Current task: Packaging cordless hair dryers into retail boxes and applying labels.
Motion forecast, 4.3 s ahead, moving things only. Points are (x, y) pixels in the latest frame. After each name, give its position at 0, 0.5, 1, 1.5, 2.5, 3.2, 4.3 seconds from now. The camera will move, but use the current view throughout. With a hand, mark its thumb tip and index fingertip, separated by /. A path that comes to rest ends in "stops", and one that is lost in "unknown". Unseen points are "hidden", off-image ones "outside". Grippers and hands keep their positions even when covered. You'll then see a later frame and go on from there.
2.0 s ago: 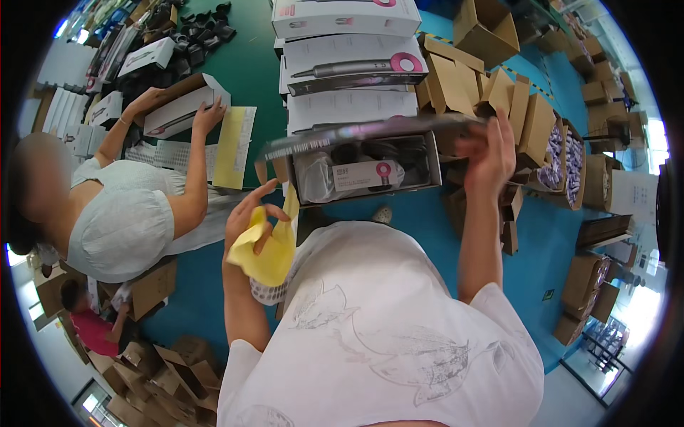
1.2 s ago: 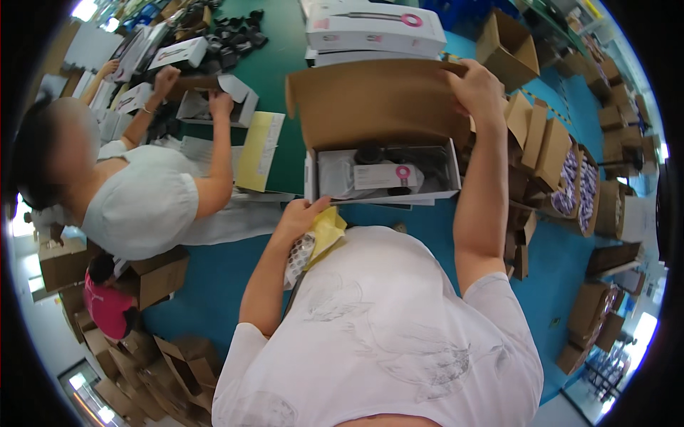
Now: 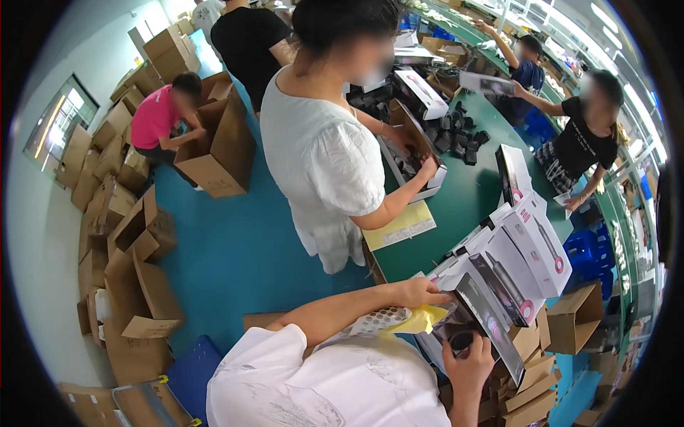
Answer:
hair dryer retail box: (478, 326) (465, 331) stops
yellow label backing sheet: (419, 319) (392, 326) (380, 330) (399, 293) (448, 282) (384, 252) (427, 340)
sheet of round stickers: (374, 321) (358, 318) (345, 320) (360, 308) (419, 327) (447, 340) (470, 302)
black round nozzle attachment: (462, 343) (476, 204) hidden hidden hidden hidden hidden
left hand: (447, 298)/(435, 302) (420, 310)/(424, 306) (407, 316)/(410, 316) (401, 252)/(402, 258) (439, 257)/(441, 259) (372, 217)/(377, 215) (466, 308)/(473, 291)
right hand: (449, 347)/(474, 333) (470, 213)/(482, 216) (454, 180)/(466, 170) (441, 381)/(447, 367) (431, 336)/(422, 322) (478, 351)/(477, 344) (481, 335)/(482, 317)

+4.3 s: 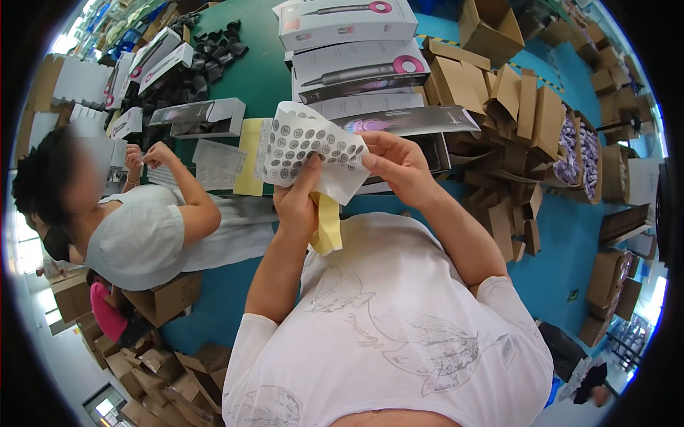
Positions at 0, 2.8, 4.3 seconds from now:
hair dryer retail box: (390, 137) (373, 140) (368, 152)
yellow label backing sheet: (326, 224) (300, 188) (330, 188)
sheet of round stickers: (312, 152) (269, 194) hidden
left hand: (314, 161)/(304, 141) (382, 175)/(379, 165) (380, 173)/(377, 170)
right hand: (366, 156)/(349, 140) (430, 172)/(428, 169) (394, 153)/(397, 149)

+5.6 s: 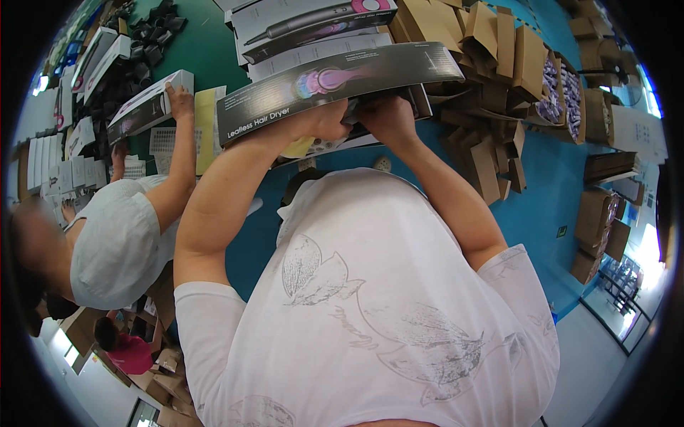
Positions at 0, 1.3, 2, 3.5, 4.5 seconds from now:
yellow label backing sheet: (298, 147) (292, 141) (282, 164) (233, 218) (239, 208)
sheet of round stickers: hidden (332, 132) (319, 152) (254, 182) (257, 177)
left hand: (344, 131)/(339, 115) (348, 105)/(348, 89) (316, 138)/(320, 119) (245, 146)/(244, 133) (243, 147)/(225, 96)
right hand: (356, 112)/(363, 108) (370, 109)/(366, 102) (378, 102)/(377, 89) (333, 88)/(324, 80) (428, 81)/(435, 56)

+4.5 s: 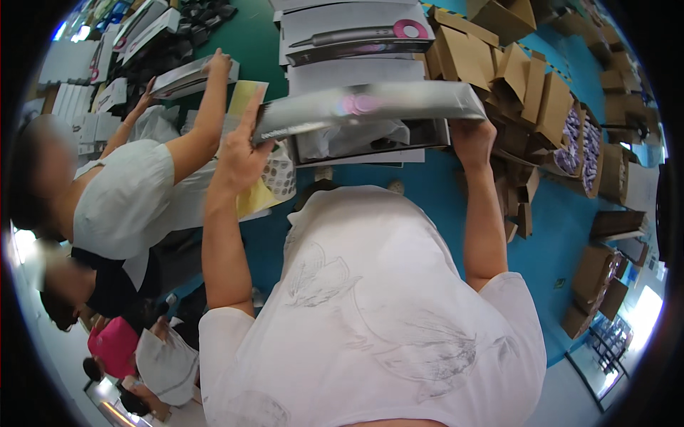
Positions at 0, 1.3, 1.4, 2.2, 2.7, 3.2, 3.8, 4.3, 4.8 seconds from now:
hair dryer retail box: (369, 123) (365, 143) (366, 143) (365, 142) (368, 140) (361, 135) (365, 126) (365, 123) (352, 134)
yellow label backing sheet: (254, 197) (281, 240) (285, 239) (283, 241) (288, 238) (282, 235) (291, 202) (282, 206) (277, 197)
sheet of round stickers: (278, 173) (300, 216) (304, 214) (303, 217) (310, 211) (299, 204) (304, 186) stops
left hand: (270, 143)/(264, 91) (293, 184)/(290, 168) (298, 183)/(294, 166) (298, 181)/(298, 173) (308, 185)/(304, 172) (296, 184)/(291, 172) (306, 168)/(301, 150) (303, 170)/(302, 153) (307, 166)/(306, 143)
right hand: (451, 113)/(461, 91) (449, 175)/(452, 151) (446, 175)/(449, 152) (453, 155)/(452, 143) (449, 159)/(451, 145) (437, 163)/(452, 136) (445, 151)/(441, 117) (447, 128)/(450, 93) (412, 162)/(377, 132)

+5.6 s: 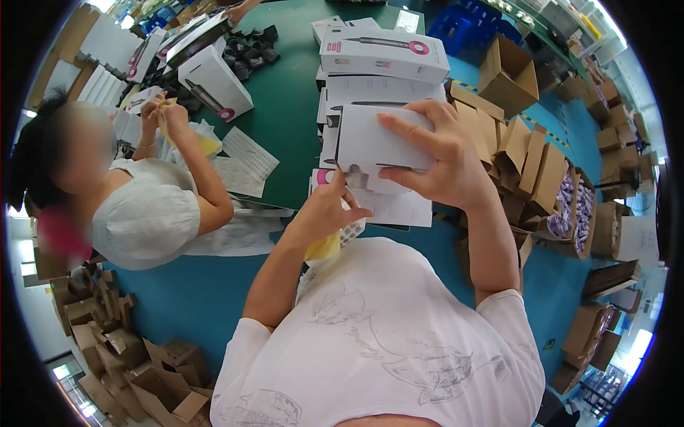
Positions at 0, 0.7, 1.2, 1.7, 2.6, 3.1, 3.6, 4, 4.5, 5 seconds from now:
yellow label backing sheet: (324, 246) (290, 227) (298, 213) (313, 182) (264, 199) (286, 208) (337, 210) (312, 232) (261, 209) (275, 194)
sheet of round stickers: (352, 228) (280, 180) (249, 178) (233, 220) (289, 268) (289, 266) (276, 245) (269, 300) (291, 282) hidden
left hand: (367, 215)/(350, 172) (250, 153)/(262, 157) (196, 184)/(219, 174) (205, 207)/(215, 222) (271, 227)/(273, 220) (230, 213)/(244, 200) (290, 254)/(269, 188) (285, 263)/(287, 251) (289, 246)/(273, 245) (297, 233)/(283, 234)
right hand: (397, 175)/(387, 124) (410, 183)/(424, 101) (297, 251)/(300, 236) (337, 192)/(326, 192) (309, 211)/(299, 177) (356, 213)/(360, 180) (366, 215)/(366, 179) (331, 203)/(317, 175) (290, 250)/(281, 232) (308, 236)/(298, 222)

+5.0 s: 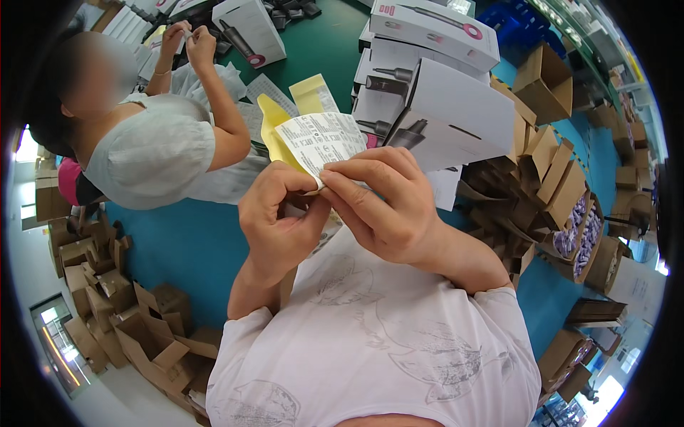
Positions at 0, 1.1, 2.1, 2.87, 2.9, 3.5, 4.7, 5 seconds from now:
yellow label backing sheet: (310, 141) (333, 136) (310, 165) (315, 162) (316, 166) (324, 179) (332, 177) (377, 230)
white printed label: hidden hidden hidden hidden hidden hidden (403, 152) (363, 160)
left hand: (324, 189)/(310, 187) (322, 183)/(311, 176) (324, 193)/(310, 187) (320, 191)/(306, 183) (321, 192)/(306, 183) (322, 191)/(313, 172) (328, 202)/(292, 207) (362, 206)/(370, 166)
right hand: (338, 194)/(333, 176) (345, 187)/(345, 169) (340, 194)/(345, 172) (346, 182)/(352, 163) (347, 182)/(352, 164) (352, 194)/(353, 178) (419, 184)/(433, 174) (394, 199)/(389, 186)

